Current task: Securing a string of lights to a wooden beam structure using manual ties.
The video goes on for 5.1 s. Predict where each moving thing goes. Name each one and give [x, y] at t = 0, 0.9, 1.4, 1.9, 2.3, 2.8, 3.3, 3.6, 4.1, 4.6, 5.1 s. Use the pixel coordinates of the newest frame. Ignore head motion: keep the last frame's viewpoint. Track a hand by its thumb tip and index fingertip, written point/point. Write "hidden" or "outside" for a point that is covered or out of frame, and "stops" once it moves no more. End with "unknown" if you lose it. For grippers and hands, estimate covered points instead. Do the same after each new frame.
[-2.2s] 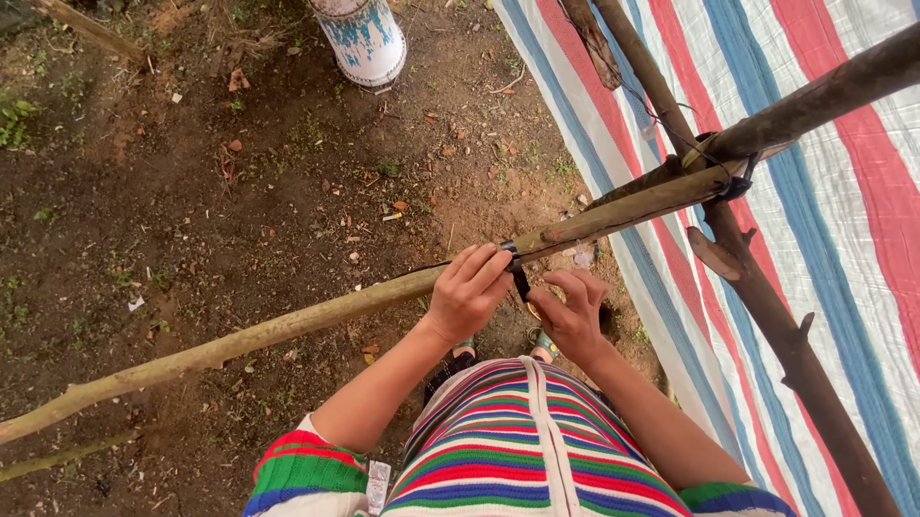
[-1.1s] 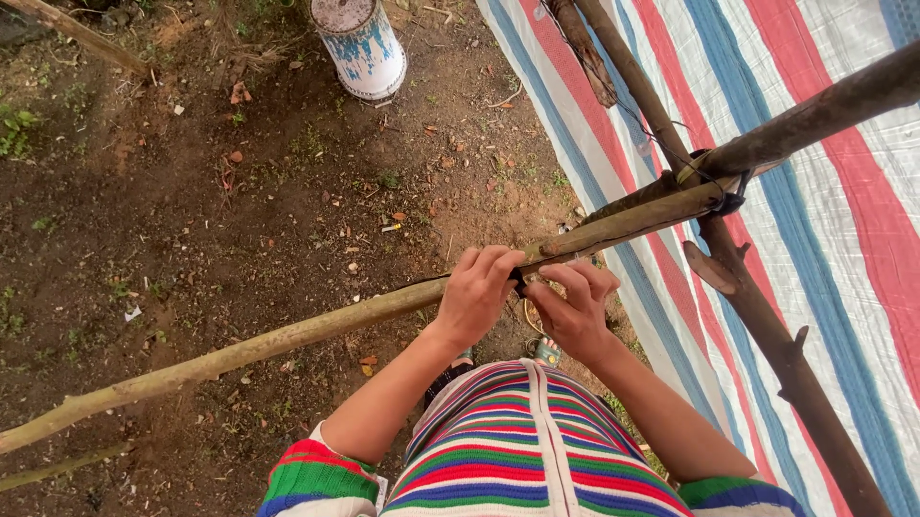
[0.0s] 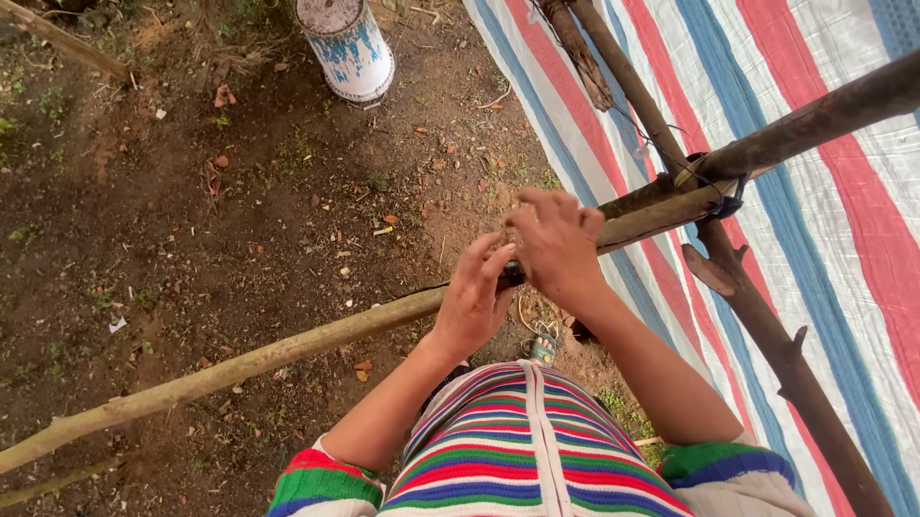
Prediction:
knotted black tie strap: [727, 205] [727, 205] hidden hidden hidden [727, 202] [743, 196] [749, 192] [746, 196] [749, 196] [758, 198]
string of lights on black wire: [640, 149] [640, 149] [640, 149] [640, 149] [640, 149] [657, 137] [658, 155] [657, 149] [670, 228] [672, 228] [669, 140]
left hand: [512, 283]/[515, 245] [572, 293]/[566, 242] [572, 290]/[570, 240] [605, 223]/[603, 193] [611, 107]/[580, 95] [650, 93]/[649, 97] [648, 167]/[651, 152] [663, 202]/[676, 186] [705, 197]/[713, 190] [705, 203]/[721, 192] [726, 211]/[729, 200]
right hand: [523, 243]/[514, 226] [721, 256]/[724, 248] [696, 176]/[711, 187] [705, 189]/[703, 188] [715, 202]/[722, 207] [727, 214]/[729, 219] [722, 216]/[736, 212] [723, 213]/[736, 202] [713, 223]/[737, 205] [737, 213]/[739, 210] [736, 210]/[738, 207]

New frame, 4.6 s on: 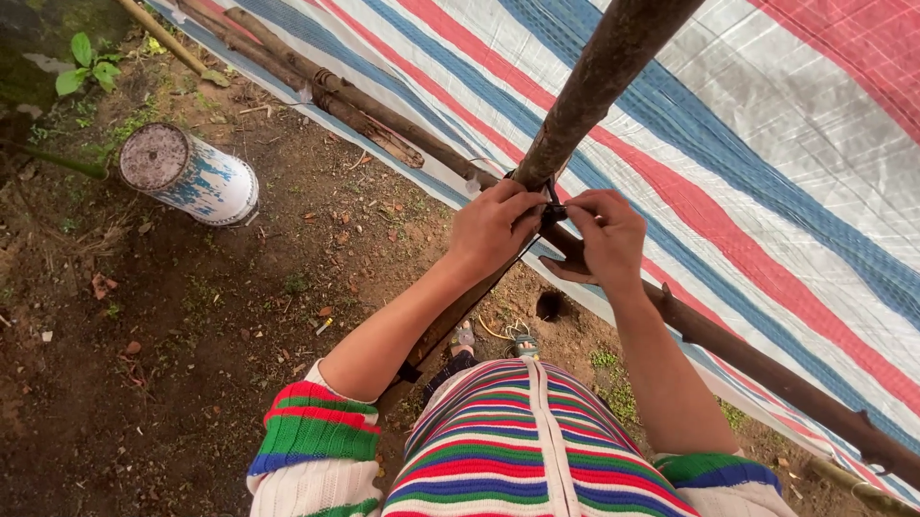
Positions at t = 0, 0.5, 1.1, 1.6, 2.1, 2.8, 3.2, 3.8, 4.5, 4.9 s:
string of lights on black wire: [522, 253] [468, 185] [465, 184] [475, 181] [476, 178] [481, 174] [479, 175] [487, 197] [505, 196] [516, 247]
left hand: [537, 216]/[543, 201] [554, 217]/[551, 207] [549, 210]/[553, 202] [544, 208]/[548, 197] [543, 205]/[541, 197] [473, 161]/[480, 144] [471, 169]/[469, 161] [479, 185]/[485, 190] [500, 208]/[501, 194] [540, 215]/[542, 199]
right hand: [569, 206]/[570, 204] [567, 205]/[568, 201] [561, 211]/[562, 212] [577, 211]/[578, 216] [580, 210]/[579, 214] [581, 220]/[580, 224] [583, 220]/[581, 224] [580, 226]/[586, 229] [583, 217]/[585, 218] [584, 218]/[577, 209]

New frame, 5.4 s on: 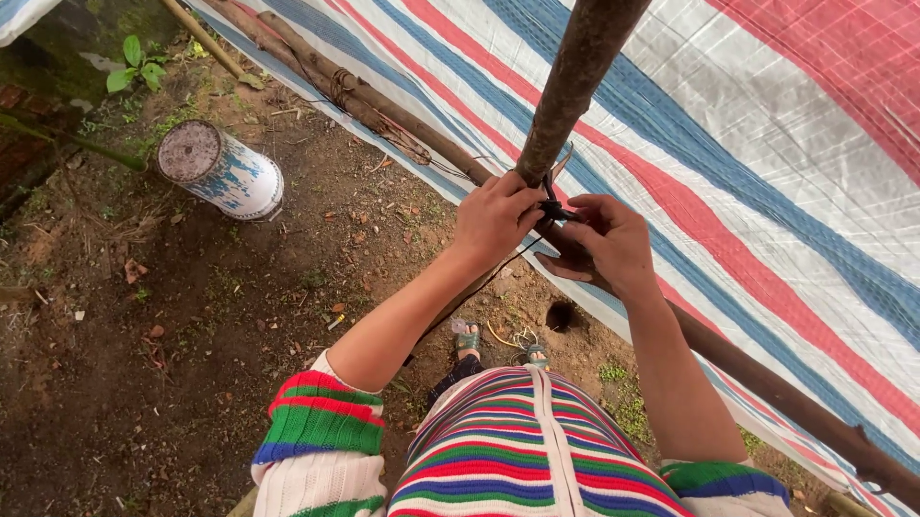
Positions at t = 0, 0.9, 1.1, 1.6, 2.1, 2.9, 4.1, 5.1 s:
string of lights on black wire: [523, 250] [512, 239] [512, 239] [512, 239] [512, 239] [512, 239] outside outside
left hand: [543, 213]/[542, 194] [447, 243]/[448, 220] [402, 305]/[395, 276] [363, 418]/[343, 387] outside outside outside outside
right hand: [562, 225]/[571, 202] [591, 240]/[592, 222] [568, 266]/[569, 250] [499, 353]/[496, 339] outside/[390, 513] outside outside outside

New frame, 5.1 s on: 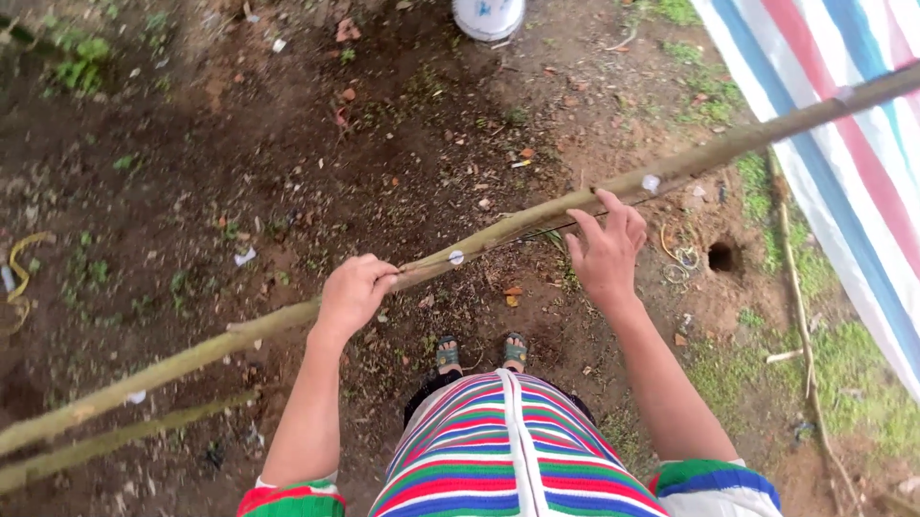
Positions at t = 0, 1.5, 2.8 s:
string of lights on black wire: [457, 257] [264, 307] outside
left hand: [391, 275]/[396, 278] [118, 396]/[115, 390] outside
right hand: [568, 236]/[571, 212] [350, 308]/[355, 297] [57, 483]/[23, 477]

